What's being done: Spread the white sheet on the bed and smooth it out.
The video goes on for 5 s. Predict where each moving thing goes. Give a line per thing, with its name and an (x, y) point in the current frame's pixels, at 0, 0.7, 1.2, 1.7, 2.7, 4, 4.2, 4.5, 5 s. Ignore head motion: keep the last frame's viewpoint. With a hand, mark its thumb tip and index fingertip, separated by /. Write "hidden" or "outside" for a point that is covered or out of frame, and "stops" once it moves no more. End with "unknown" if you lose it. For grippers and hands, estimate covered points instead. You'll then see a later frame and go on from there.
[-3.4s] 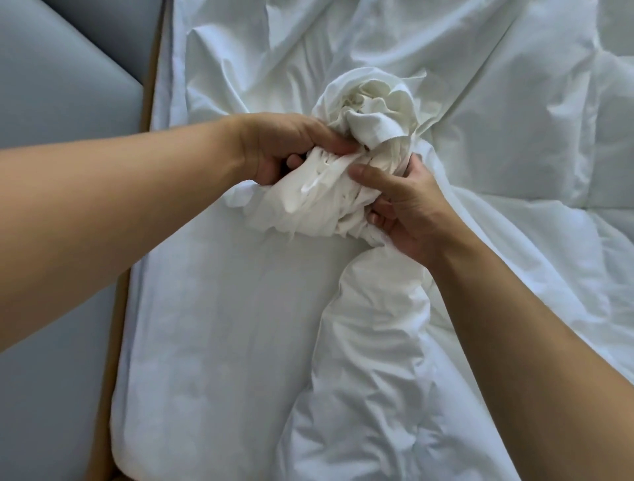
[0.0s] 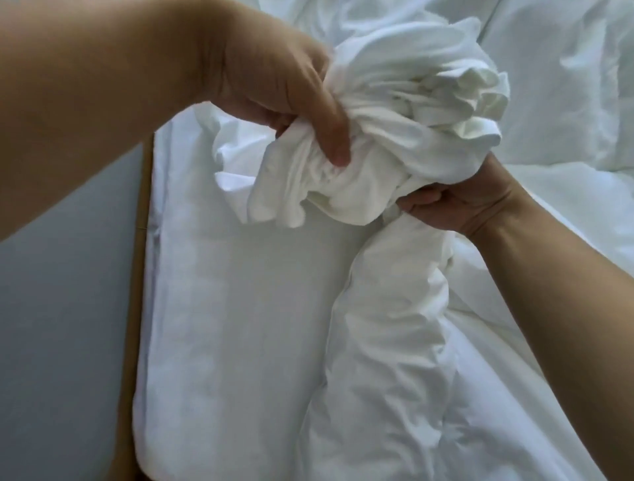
white sheet (duvet cover): hidden hidden (346, 63) (318, 77) (328, 101) (329, 82) (325, 101) (340, 126) (344, 121)

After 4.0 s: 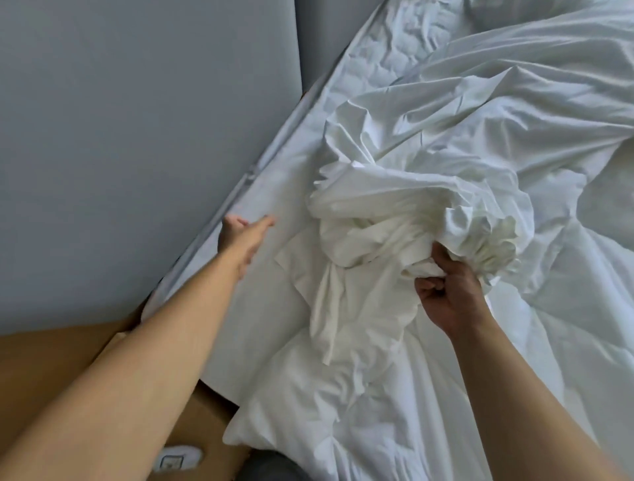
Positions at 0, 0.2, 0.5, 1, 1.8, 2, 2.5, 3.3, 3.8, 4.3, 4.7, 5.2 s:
white sheet (duvet cover): (431, 178) (424, 184) (418, 196) (426, 197) (465, 176) (470, 196) (443, 174) (414, 184) (422, 192) (406, 192) (399, 195) (406, 193)
left hand: (279, 222)/(255, 226) (315, 246)/(284, 239) (222, 257)/(218, 269) (143, 307)/(143, 324) (565, 111)/(518, 134) (562, 176)/(470, 194) (463, 192)/(440, 198) (396, 211)/(407, 207) (394, 216)/(405, 204) (411, 231)/(411, 229) (398, 195)/(397, 198) (410, 218)/(401, 213)
right hand: (429, 245)/(437, 244) (418, 249)/(426, 246) (432, 251)/(440, 248) (432, 250)/(444, 247) (415, 281)/(418, 273) (424, 276)/(436, 266) (455, 202)/(448, 196) (425, 199)/(430, 196) (401, 210)/(407, 209) (405, 194)/(407, 197) (405, 210)/(407, 206) (413, 205)/(429, 204)

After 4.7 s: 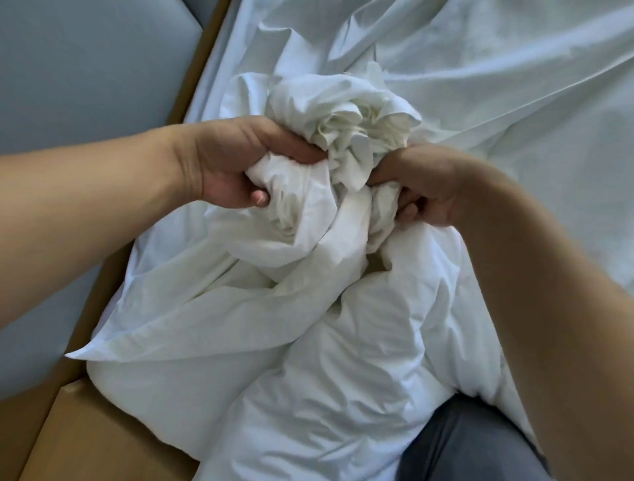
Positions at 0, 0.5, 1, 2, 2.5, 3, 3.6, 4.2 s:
white sheet (duvet cover): (337, 164) (344, 159) (342, 169) (337, 168) (334, 176) (341, 166) (332, 168) (328, 172)
left hand: (322, 168)/(333, 171) (349, 211)/(342, 199) (335, 186)/(340, 176) (339, 170)/(352, 170) (304, 214)/(329, 200) (365, 145)/(365, 145) (285, 208)/(317, 200) (317, 175)/(314, 175)
right hand: (361, 186)/(361, 180) (371, 176)/(390, 172) (371, 178)/(401, 173) (349, 204)/(331, 183) (367, 186)/(387, 184) (386, 176)/(369, 180) (367, 185)/(384, 173) (346, 243)/(322, 225)

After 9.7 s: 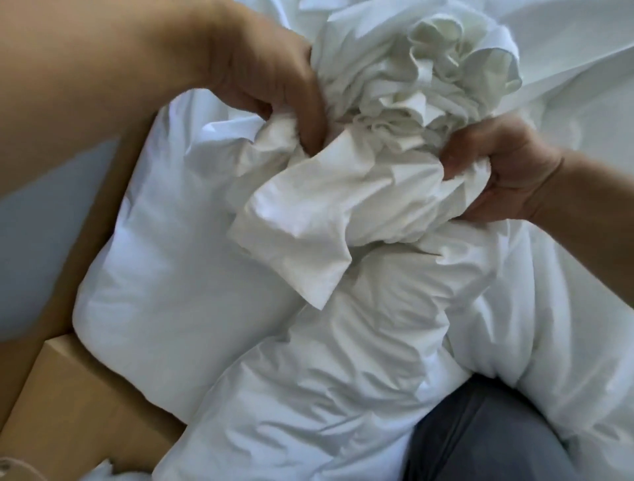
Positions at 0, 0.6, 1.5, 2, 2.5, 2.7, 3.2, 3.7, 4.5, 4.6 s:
white sheet (duvet cover): hidden (392, 116) (383, 111) (379, 108) (360, 89) (365, 90) (385, 87) (396, 104) (383, 119) (383, 118)

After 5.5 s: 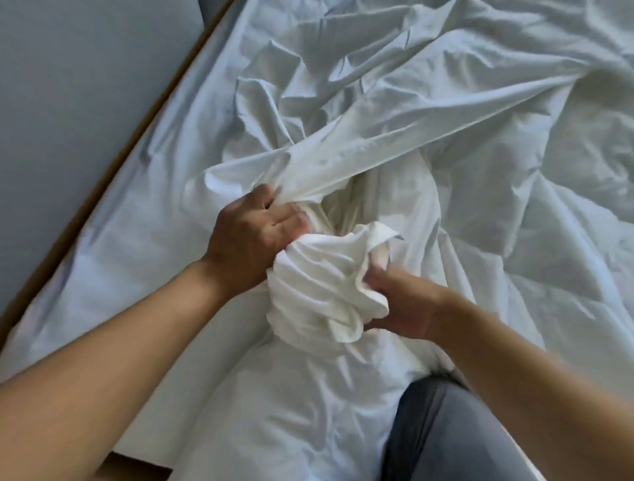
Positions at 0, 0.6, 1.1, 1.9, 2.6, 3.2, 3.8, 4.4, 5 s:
white sheet (duvet cover): (332, 169) (312, 198) (295, 206) (293, 210) (288, 197) (293, 188) (286, 191) (287, 193) (293, 193)
white quilted duvet: (485, 278) (485, 278) (485, 278) (485, 278) (421, 343) (426, 331) (415, 312) (421, 284) (457, 286)
left hand: (294, 216)/(294, 227) (291, 227)/(284, 230) (247, 246)/(232, 238) (283, 265)/(295, 254) (266, 260)/(283, 235) (273, 270)/(284, 248) (270, 269)/(273, 255) (227, 248)/(256, 251) (239, 252)/(255, 260)
right hand: (332, 298)/(326, 279) (273, 287)/(288, 261) (293, 292)/(298, 259) (270, 321)/(281, 265) (295, 382)/(297, 384) (309, 277)/(349, 255) (319, 248)/(329, 241) (292, 243)/(296, 231) (348, 208)/(376, 198)

